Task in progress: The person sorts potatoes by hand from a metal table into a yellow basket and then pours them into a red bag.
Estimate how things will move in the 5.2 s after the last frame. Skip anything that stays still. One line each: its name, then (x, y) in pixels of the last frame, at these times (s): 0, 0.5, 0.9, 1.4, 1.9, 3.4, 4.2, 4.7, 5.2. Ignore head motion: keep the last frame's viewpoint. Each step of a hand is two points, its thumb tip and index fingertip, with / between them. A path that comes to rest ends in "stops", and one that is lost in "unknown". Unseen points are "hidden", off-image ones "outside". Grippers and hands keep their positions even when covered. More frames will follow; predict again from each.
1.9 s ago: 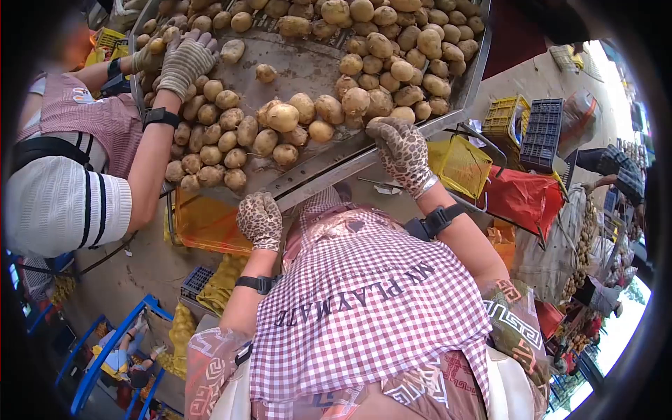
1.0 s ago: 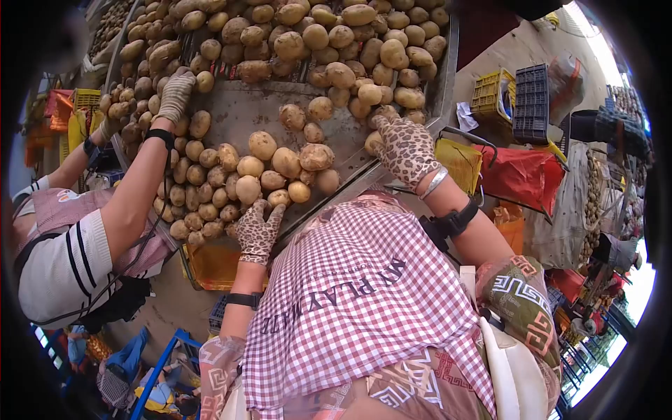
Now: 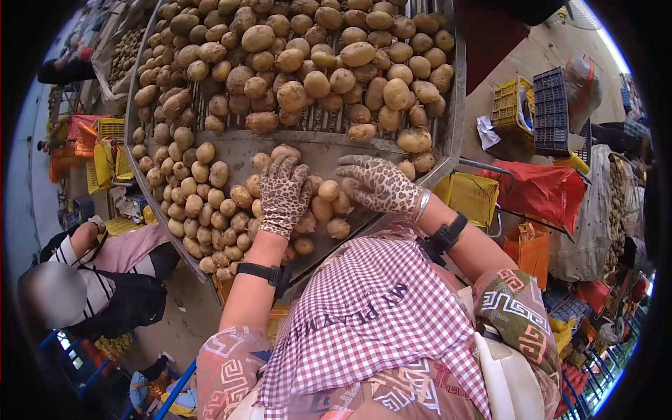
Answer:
pair of large potatoes: hidden (374, 112) (342, 160) (476, 177) (486, 213) hidden hidden hidden hidden
handful of small potatoes: hidden hidden hidden hidden hidden hidden (316, 189) (276, 209) (249, 304)
left hand: (306, 183)/(305, 168) (302, 111)/(296, 85) (321, 130)/(332, 121) (316, 247)/(305, 223) (292, 233)/(276, 214) (277, 272)/(269, 262) (259, 221)/(260, 213) (274, 217)/(272, 197) (232, 301)/(235, 291)
right hand: (358, 185)/(346, 162) (367, 119)/(366, 95) (348, 169)/(339, 148) (491, 164)/(468, 149) (498, 197)/(485, 198) (353, 212)/(352, 189) (301, 197)/(304, 182) (321, 180)/(314, 163) (303, 229)/(286, 221)

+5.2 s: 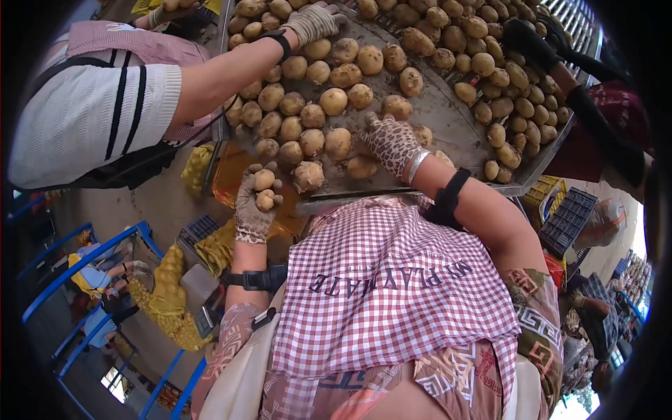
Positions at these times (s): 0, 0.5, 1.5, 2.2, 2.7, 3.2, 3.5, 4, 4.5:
handful of round potatoes: hidden (414, 153) (440, 195) (519, 286) hidden hidden hidden hidden hidden
large muddy potato: (308, 175) (308, 175) (308, 175) (308, 175) (308, 175) (308, 175) (300, 175) (304, 186) (343, 163)
left hand: (248, 174)/(259, 165) (260, 148)/(257, 144) (285, 128)/(290, 124) (530, 282)/(530, 278) (431, 172)/(433, 172) (270, 161)/(262, 153) (290, 170)/(274, 153) (309, 193)/(301, 163) (345, 166)/(336, 150)
right hand: (381, 150)/(367, 132) (427, 147)/(395, 139) (464, 184)/(433, 175) (534, 299)/(531, 286) (476, 245)/(470, 241) (412, 214)/(407, 207) (384, 197)/(380, 189) (315, 197)/(305, 172) (353, 175)/(351, 150)

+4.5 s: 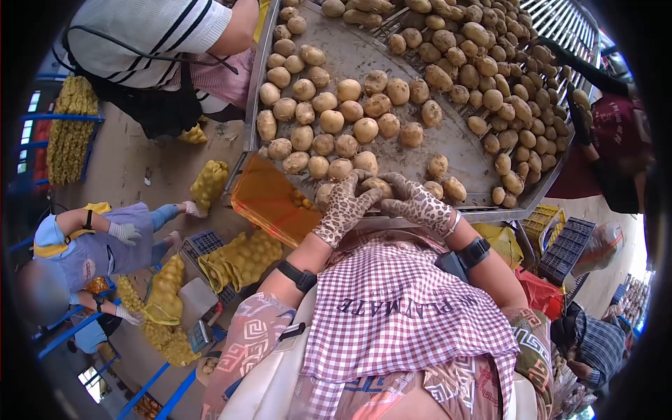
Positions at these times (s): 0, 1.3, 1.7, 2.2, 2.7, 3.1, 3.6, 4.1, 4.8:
handful of pale potatoes: hidden hidden hidden (433, 152) (451, 183) (517, 255) hidden hidden hidden
handful of small round potatoes: hidden hidden hidden hidden hidden hidden (503, 198) (472, 184) (479, 174)
left hand: (374, 193)/(366, 177) (339, 132)/(328, 114) (349, 91)/(341, 82) (378, 109)/(371, 93) (455, 184)/(459, 150) (412, 186)/(427, 162) (338, 155)/(328, 141) (451, 154)/(469, 136) (447, 134)/(444, 126)
right hand: (384, 202)/(381, 179) (360, 146)/(358, 141) (385, 153)/(373, 154) (430, 129)/(404, 120) (462, 165)/(432, 163) (529, 250)/(519, 242) (505, 208)/(514, 201) (468, 193)/(478, 171) (497, 157)/(482, 153)

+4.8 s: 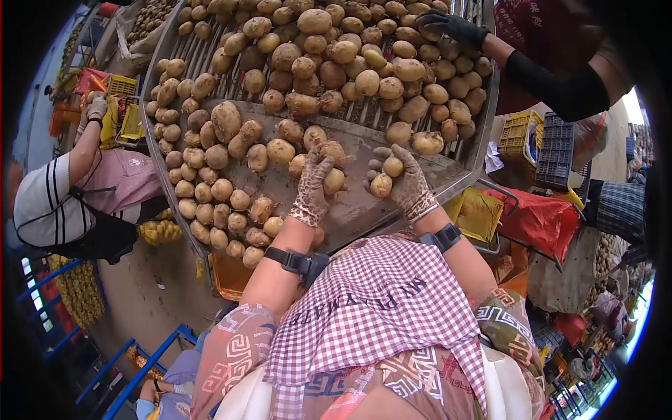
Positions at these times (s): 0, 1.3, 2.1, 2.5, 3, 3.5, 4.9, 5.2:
handful of small round potatoes: (386, 176) (378, 204) (380, 231) (432, 263) (512, 282) (565, 261) hidden hidden
oval yellow potato: hidden hidden hidden hidden hidden hidden (412, 145) (321, 213)
left hand: (332, 159)/(330, 146) (214, 187)/(197, 181) (241, 168)/(227, 158) (316, 211)/(314, 193) (305, 200)/(295, 194) (343, 225)/(329, 215) (277, 234)/(278, 229) (316, 211)/(312, 194)
right hand: (398, 146)/(380, 152) (392, 179)/(359, 177) (398, 207)/(366, 203) (465, 252)/(435, 236) (523, 289)/(522, 274) (573, 266)/(570, 261) (420, 152)/(410, 154) (347, 213)/(345, 194)

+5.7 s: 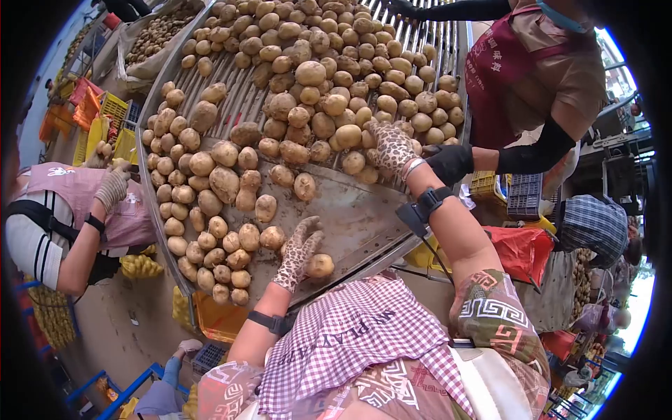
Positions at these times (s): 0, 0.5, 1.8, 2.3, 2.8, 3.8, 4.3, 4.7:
handful of large potatoes: hidden (294, 251) (277, 267) (306, 225) (452, 289) hidden hidden hidden
handful of small smooth potatoes: hidden hidden hidden hidden hidden (375, 235) (341, 274) (362, 260)
left hand: (321, 234)/(318, 220) (287, 229)/(299, 228) (258, 253)/(278, 241) (280, 207)/(304, 193) (450, 291)/(464, 267) (304, 285)/(294, 267) (327, 280)/(317, 258) (262, 261)/(249, 245)
right hand: (371, 152)/(367, 127) (315, 201)/(309, 180) (333, 166)/(329, 144) (383, 207)/(358, 197) (463, 279)/(447, 266) (361, 232)/(358, 226) (331, 276)/(314, 262) (356, 249)/(337, 246)

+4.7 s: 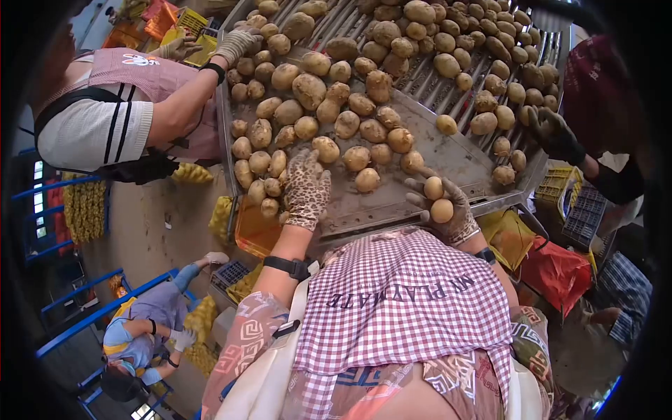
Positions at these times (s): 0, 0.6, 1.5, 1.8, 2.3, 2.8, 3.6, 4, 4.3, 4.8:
handful of small smooth potatoes: (438, 201) (463, 182) (494, 204) (507, 147) (515, 197) (526, 253) (575, 305) hidden hidden hidden
pair of smooth potatoes: hidden hidden hidden (458, 134) (468, 152) (519, 276) (544, 302) (540, 322) (523, 317) (515, 275)
left hand: (328, 176)/(320, 155) (443, 139)/(452, 121) (469, 98)/(472, 89) (461, 114)/(470, 118) (467, 132)/(477, 123) (515, 273)/(533, 264) (556, 295)/(553, 290) (550, 329)/(550, 319) (541, 299)/(546, 280) (367, 219)/(353, 203)
right hand: (437, 185)/(415, 178) (470, 160)/(458, 155) (502, 178)/(497, 170) (509, 157)/(513, 145) (532, 188)/(514, 166) (532, 255)/(521, 239) (573, 311)/(568, 305) (544, 313)/(541, 303) (532, 313)/(529, 307) (516, 273)/(511, 264)

